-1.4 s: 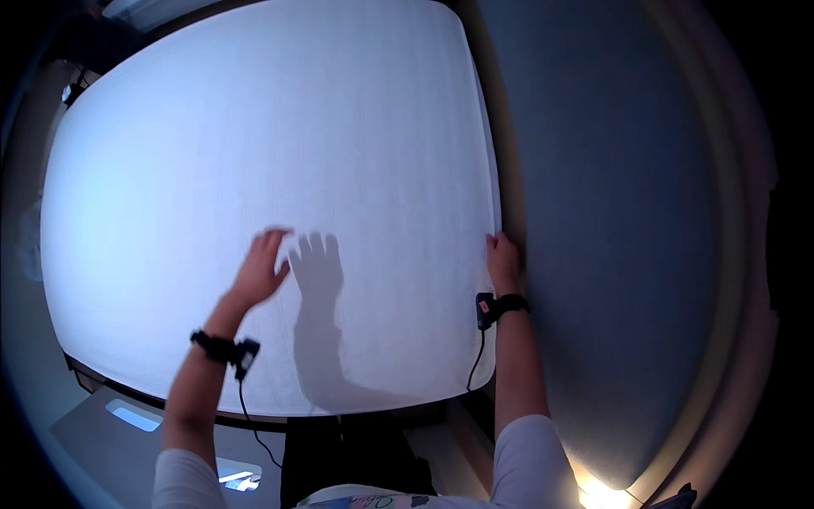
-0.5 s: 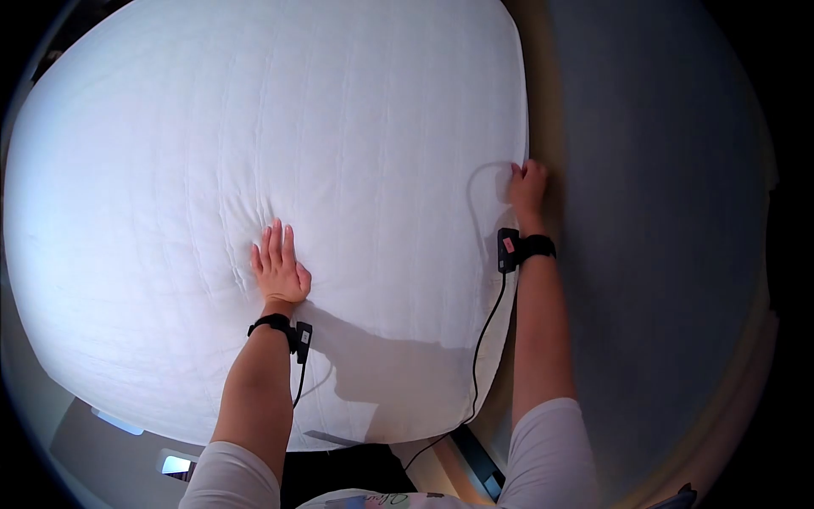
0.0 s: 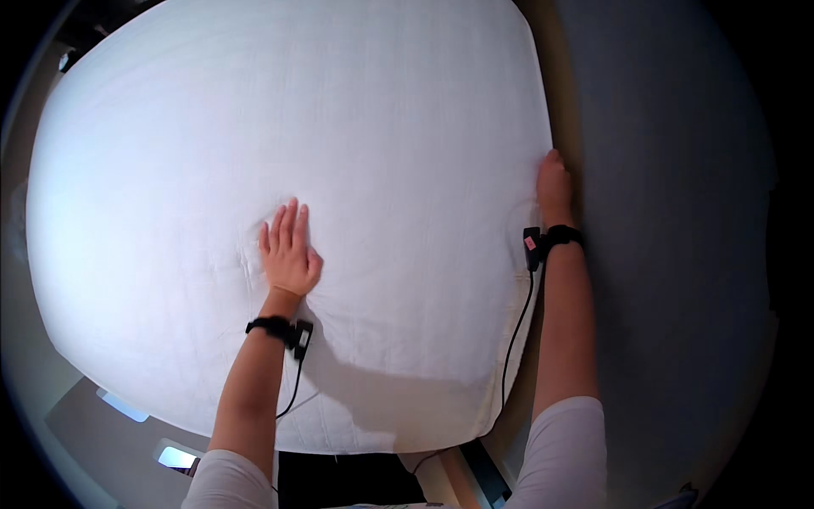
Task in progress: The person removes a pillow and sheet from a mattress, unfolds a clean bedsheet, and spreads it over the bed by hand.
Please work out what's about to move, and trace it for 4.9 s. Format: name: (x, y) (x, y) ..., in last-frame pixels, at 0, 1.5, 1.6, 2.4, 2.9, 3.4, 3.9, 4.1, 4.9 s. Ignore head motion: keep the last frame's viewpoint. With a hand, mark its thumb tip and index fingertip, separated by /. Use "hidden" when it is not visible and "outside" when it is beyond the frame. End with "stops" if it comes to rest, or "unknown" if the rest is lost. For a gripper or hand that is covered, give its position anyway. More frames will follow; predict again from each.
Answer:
left hand: (311, 254)/(303, 211) (375, 345)/(372, 315) (384, 365)/(390, 336) (246, 465)/(248, 457) (180, 508)/(183, 501) (193, 499)/(198, 495) (112, 494)/(111, 488) (123, 492)/(122, 488) unknown
right hand: (549, 160)/(551, 162) (506, 354)/(513, 356) (513, 339)/(516, 343) (447, 434)/(454, 431) (251, 453)/(257, 444) (152, 366)/(159, 365) (58, 378)/(62, 378) (55, 369)/(60, 368) (22, 301)/(26, 299)

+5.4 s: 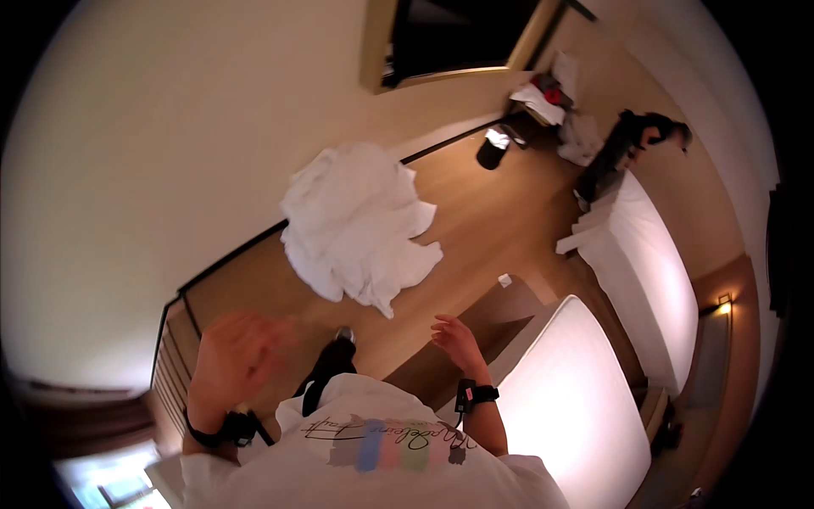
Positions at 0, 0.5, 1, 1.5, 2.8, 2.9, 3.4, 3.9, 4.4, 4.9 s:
left hand: (272, 347)/(281, 334) (423, 159)/(429, 154) (502, 121)/(502, 121) (466, 90)/(459, 92) (547, 76)/(546, 78) (547, 76)/(547, 77) (536, 71)/(533, 73) (537, 75)/(536, 77) (543, 80)/(540, 82) (554, 87)/(553, 89)
right hand: (448, 328)/(441, 321) (508, 251)/(502, 248) (584, 173)/(578, 173) (562, 89)/(559, 88) (569, 101)/(567, 101) (572, 102)/(570, 102) (573, 108)/(571, 109) (559, 108)/(558, 109) (560, 117)/(563, 121) (560, 114)/(560, 118)

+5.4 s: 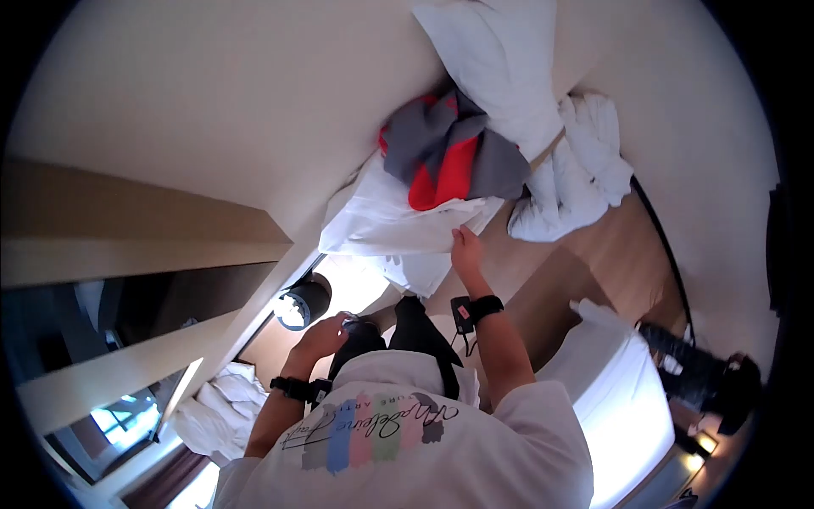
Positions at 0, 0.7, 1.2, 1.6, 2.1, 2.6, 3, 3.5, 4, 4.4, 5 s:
white bedsheet: (413, 229) (415, 353) (369, 315) (321, 434) outside outside outside outside outside outside outside
left hand: (345, 331)/(347, 315) (285, 285)/(291, 285) (339, 388)/(340, 375) (310, 466)/(308, 459) outside outside outside outside outside outside outside
right hand: (455, 230)/(458, 231) (404, 364)/(427, 369) (334, 387)/(327, 382) (328, 439)/(327, 434) outside outside outside outside outside outside outside

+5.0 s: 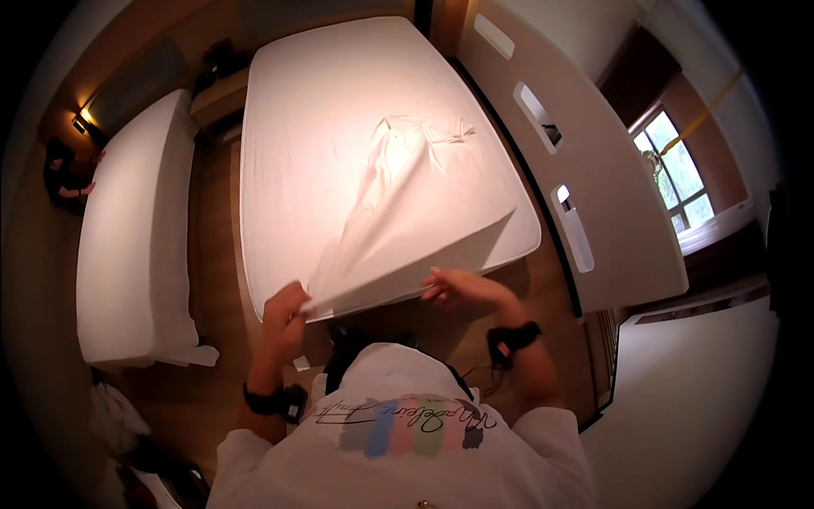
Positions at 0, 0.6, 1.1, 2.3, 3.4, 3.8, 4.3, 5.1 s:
white bedsheet: (394, 216) (360, 252) (385, 241) (349, 183) (285, 183) (286, 191) (292, 199) (272, 216)
left hand: (309, 310)/(307, 307) (219, 366)/(213, 360) (271, 299)/(275, 295) (312, 240)/(337, 249) (211, 269)/(228, 250) (277, 304)/(275, 262) (269, 305)/(285, 295) (203, 276)/(220, 271)
right hand: (441, 265)/(431, 275) (484, 221)/(476, 212) (647, 318)/(667, 307) (323, 288)/(320, 276) (296, 295)/(290, 294) (310, 285)/(310, 278) (355, 303)/(339, 280) (340, 310)/(322, 310)

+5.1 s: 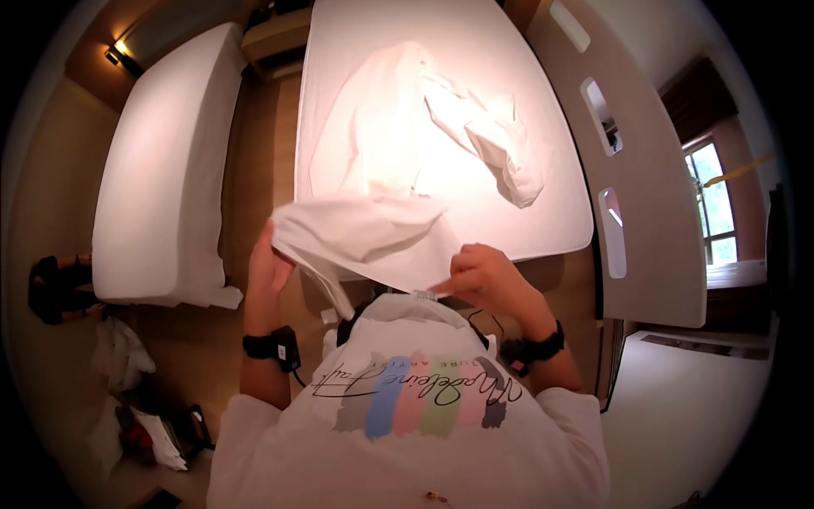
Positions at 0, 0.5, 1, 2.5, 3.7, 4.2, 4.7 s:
white bedsheet: (382, 165) (340, 188) (375, 186) (427, 220) hidden (420, 118) (403, 204)
left hand: (271, 222)/(291, 217) (180, 207)/(198, 194) (400, 289)/(415, 266) (268, 365)/(266, 364) unknown
right hand: (457, 287)/(441, 286) (471, 311)/(453, 304) (456, 230)/(437, 231) (584, 369)/(583, 367) unknown

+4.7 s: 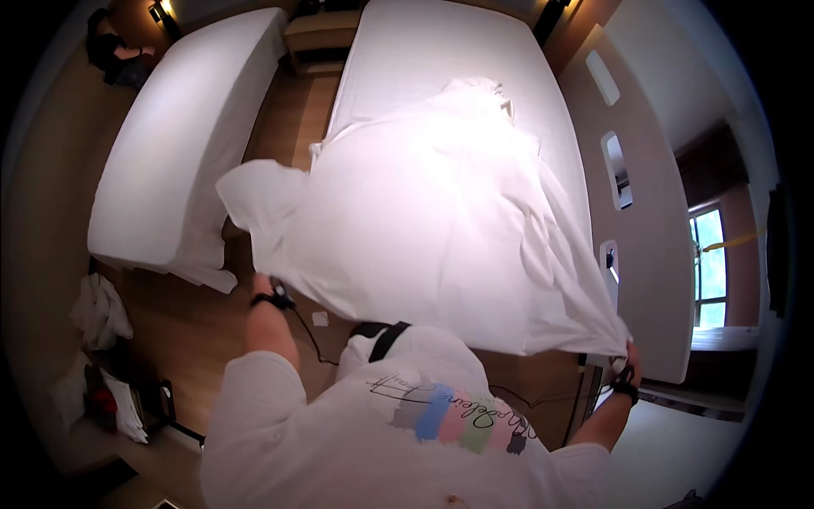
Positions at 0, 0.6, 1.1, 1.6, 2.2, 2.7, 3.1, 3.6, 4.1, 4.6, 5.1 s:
white bedsheet: (426, 229) (535, 254) (598, 260) (608, 209) (668, 227) (716, 189) (643, 158) (635, 146) (650, 105) (628, 69) (599, 102)
left hand: (268, 264)/(275, 267) (591, 359)/(601, 333) (647, 370)/(650, 372) (620, 263)/(612, 256) (727, 290)/(723, 299) (699, 287)/(700, 276) (677, 200)/(666, 184) (686, 161)/(685, 162) (696, 142)/(687, 139) (675, 104)/(670, 96) (661, 116)/(658, 117)
right hand: (622, 341)/(616, 341) (603, 345)/(596, 330) (617, 289)/(599, 296) (632, 279)/(624, 282) (612, 189)/(606, 193) (713, 69)/(707, 61) (671, 144)/(662, 140) (631, 151)/(630, 166) outside (592, 1)/(586, 1) (602, 83)/(596, 85)

